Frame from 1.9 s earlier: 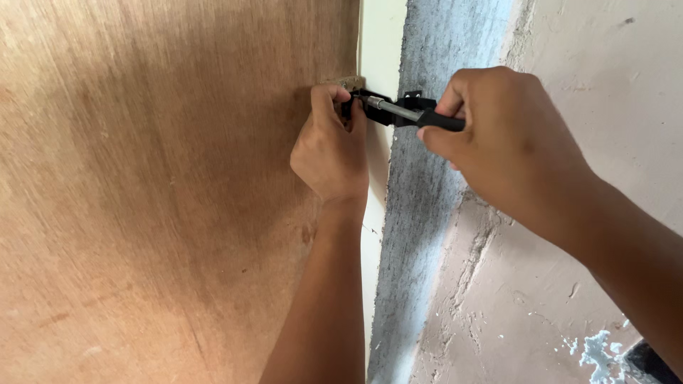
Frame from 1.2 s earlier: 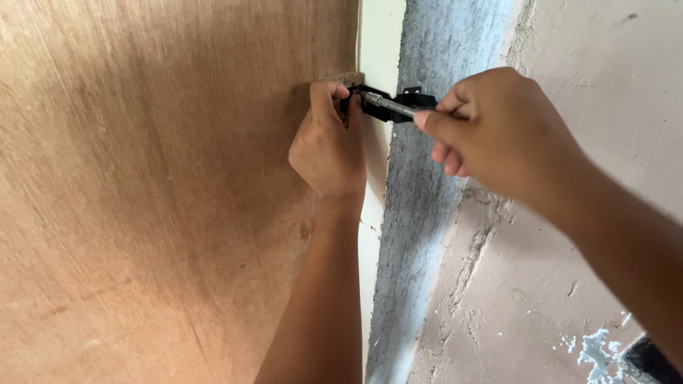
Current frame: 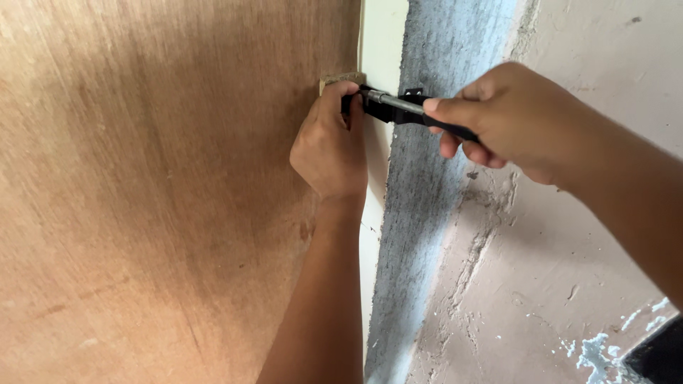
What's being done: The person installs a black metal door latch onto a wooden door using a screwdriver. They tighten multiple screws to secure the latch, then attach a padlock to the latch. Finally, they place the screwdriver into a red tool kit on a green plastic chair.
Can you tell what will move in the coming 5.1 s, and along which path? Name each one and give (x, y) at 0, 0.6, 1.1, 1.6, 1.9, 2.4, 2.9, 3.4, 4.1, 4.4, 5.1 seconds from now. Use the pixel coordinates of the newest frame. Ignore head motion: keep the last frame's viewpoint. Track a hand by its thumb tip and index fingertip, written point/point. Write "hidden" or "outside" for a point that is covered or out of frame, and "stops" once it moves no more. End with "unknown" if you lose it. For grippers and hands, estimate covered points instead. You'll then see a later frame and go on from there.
black-handled screwdriver: (431, 114) (436, 116) (429, 119) (437, 117) (443, 116) (437, 121) (443, 118) (437, 123) (439, 132) stops
black metal door latch: (388, 107) (389, 108) (394, 105) (395, 105) (400, 106) (396, 112) stops
left hand: (350, 95)/(350, 91) (352, 94)/(348, 96) (355, 92)/(338, 106) (368, 99)/(341, 110) (368, 99)/(345, 110) (365, 104)/(339, 109) (371, 105)/(343, 112) (368, 108)/(342, 113) (366, 112)/(340, 117) (368, 114)/(342, 120) (365, 109)/(344, 119)
right hand: (430, 112)/(445, 146) (426, 111)/(435, 135) (436, 141)/(454, 161) (441, 104)/(432, 133) (430, 130)/(448, 139) (435, 118)/(446, 148) (447, 140)/(466, 144) (446, 143)/(466, 157) (429, 128)/(433, 153) (443, 143)/(456, 141) (439, 143)/(454, 143)

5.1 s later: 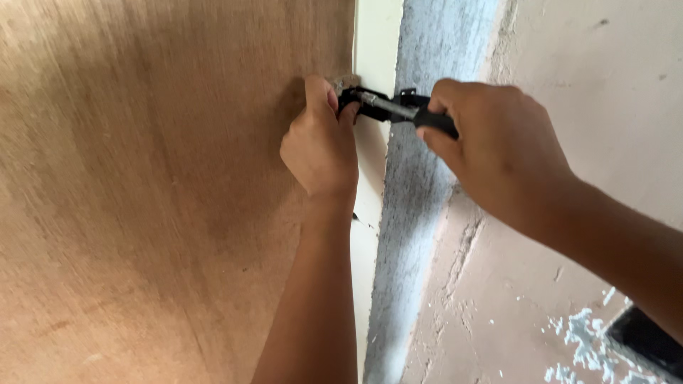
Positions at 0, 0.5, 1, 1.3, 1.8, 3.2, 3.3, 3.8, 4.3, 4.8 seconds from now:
black-handled screwdriver: (427, 119) (423, 112) (435, 111) (428, 120) (429, 110) (428, 131) (420, 132) (422, 128) (414, 130) (413, 127)
black metal door latch: (385, 107) (383, 110) (392, 111) (390, 111) (382, 103) (386, 114) (384, 116) (380, 117) stops
left hand: (352, 100)/(331, 110) (349, 105)/(327, 108) (357, 106)/(333, 111) (355, 104)/(332, 111) (346, 102)/(328, 102) (351, 110)/(330, 113) (351, 109)/(328, 113) (344, 112)/(323, 117) stops
right hand: (424, 132)/(439, 131) (431, 132)/(437, 123) (439, 132)/(447, 125) (425, 125)/(431, 142) (426, 124)/(447, 127) (416, 145)/(449, 167) (419, 144)/(446, 170) (430, 149)/(444, 153) (399, 142)/(427, 167) (395, 108)/(389, 145)

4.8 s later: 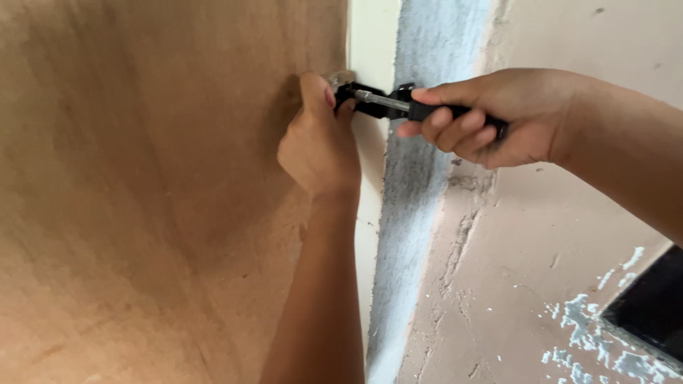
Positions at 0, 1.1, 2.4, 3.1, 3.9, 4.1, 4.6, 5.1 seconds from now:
black-handled screwdriver: (425, 112) (425, 120) (433, 127) (434, 118) (428, 129) (420, 125) (432, 128) (538, 298)
black metal door latch: (382, 103) (382, 104) (393, 106) (395, 106) (392, 108) (388, 106) (405, 102) (362, 71)
left hand: (348, 98)/(327, 104) (344, 105)/(325, 111) (357, 104)/(336, 110) (360, 102)/(339, 107) (358, 103)/(336, 106) (355, 101)/(333, 104) (361, 101)/(339, 103) (362, 222)/(363, 235)
right hand: (406, 93)/(400, 131) (411, 136)/(443, 148) (430, 147)/(450, 158) (422, 129)/(454, 143) (411, 142)/(429, 154) (398, 140)/(418, 159) (421, 112)/(412, 136) (529, 280)/(517, 300)

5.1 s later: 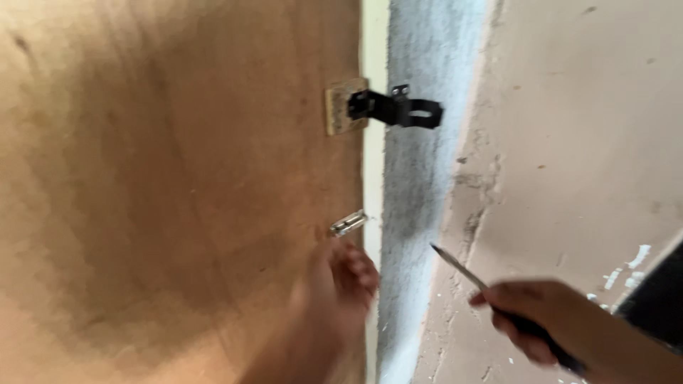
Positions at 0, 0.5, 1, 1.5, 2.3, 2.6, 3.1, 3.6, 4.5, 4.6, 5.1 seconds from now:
black-handled screwdriver: (502, 305) (476, 204) (423, 190) (400, 144) (436, 207) (454, 191) (467, 181) (490, 167) (474, 176) (475, 179) (451, 184)
small dark screw: hidden (377, 231) hidden hidden (322, 143) (322, 147) (325, 146) (334, 147) (336, 151) (338, 154) (350, 157)
left hand: (343, 236)/(343, 247) (305, 210)/(366, 193) (299, 200)/(358, 185) (345, 177)/(355, 164) (314, 137)/(319, 156) (316, 139)/(325, 160) (319, 136)/(312, 170) (328, 136)/(320, 174) (332, 147)/(343, 158) (334, 148)/(344, 160) (349, 142)/(345, 161)
right hand: (493, 288)/(485, 308) (435, 235)/(458, 221) (381, 225)/(413, 206) (358, 175)/(387, 160) (427, 224)/(425, 193) (461, 199)/(460, 171) (490, 212)/(487, 183) (499, 194)/(509, 170) (492, 187)/(507, 170) (496, 186)/(506, 175) (461, 204)/(469, 183)

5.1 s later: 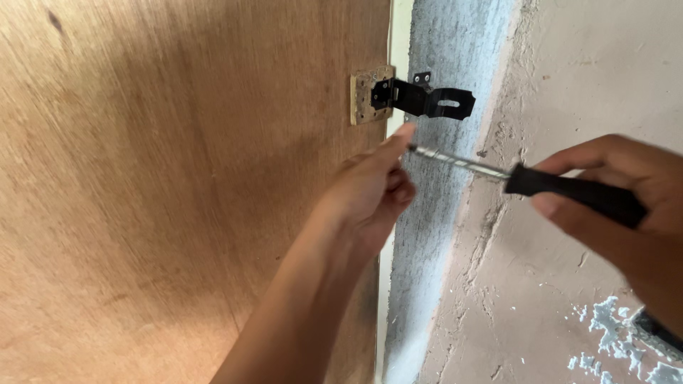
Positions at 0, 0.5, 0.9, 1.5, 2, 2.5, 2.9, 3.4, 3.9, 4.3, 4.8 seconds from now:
black-handled screwdriver: (523, 180) (501, 184) (441, 149) (421, 121) (412, 134) (473, 167) (486, 170) (477, 166) (465, 165) (420, 159) (410, 154)
small dark screw: (408, 146) hidden hidden hidden hidden (356, 111) (376, 110) (378, 114) (383, 117) (364, 122) (356, 123)
left hand: (407, 128)/(401, 150) (359, 141)/(407, 128) (381, 166)/(442, 155) (397, 142)/(412, 157) (423, 156)/(405, 180) (349, 105)/(354, 127) (368, 106)/(382, 114) (365, 111)/(382, 119) (376, 115)/(392, 122) (357, 120)/(370, 127) (351, 121)/(361, 126)
right hand: (538, 204)/(543, 181) (519, 206)/(524, 193) (437, 195)/(441, 193) (419, 158)/(419, 160) (425, 181)/(444, 168) (501, 187)/(497, 179) (508, 194)/(503, 180) (495, 193)/(496, 170) (479, 184)/(482, 180) (425, 178)/(436, 172) (420, 178)/(428, 162)

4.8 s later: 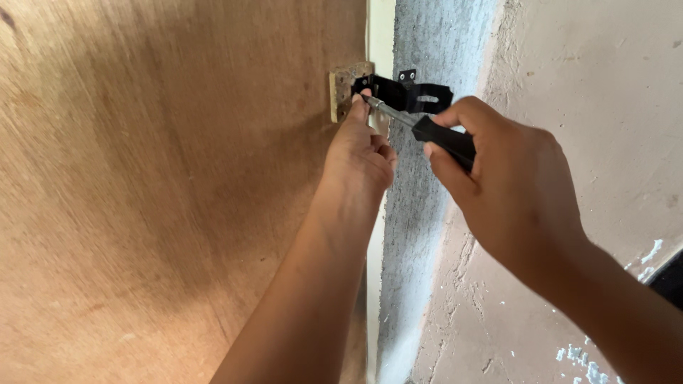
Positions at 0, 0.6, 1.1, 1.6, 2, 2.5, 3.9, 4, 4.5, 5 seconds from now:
black-handled screwdriver: (423, 128) (418, 121) (428, 118) (430, 120) (437, 115) (434, 126) (443, 114) (444, 114) (437, 113) (431, 110)
small dark screw: (362, 96) (362, 95) (367, 91) (374, 90) (380, 87) (381, 93) (383, 88) (383, 87) (381, 84) (380, 78)
left hand: (357, 94)/(368, 99) (355, 92)/(365, 93) (358, 86)/(366, 93) (365, 85)/(376, 87) (373, 81)/(381, 89) (372, 88)/(379, 91) (379, 86)/(392, 86) (380, 85)/(394, 86) (376, 77)/(393, 84) (373, 68)/(390, 78)
right hand: (433, 154)/(442, 137) (425, 143)/(436, 130) (438, 134)/(449, 136) (441, 128)/(455, 147) (455, 115)/(450, 147) (433, 142)/(454, 147) (445, 122)/(452, 145) (439, 132)/(450, 134) (434, 102)/(432, 128) (439, 113)/(427, 144)

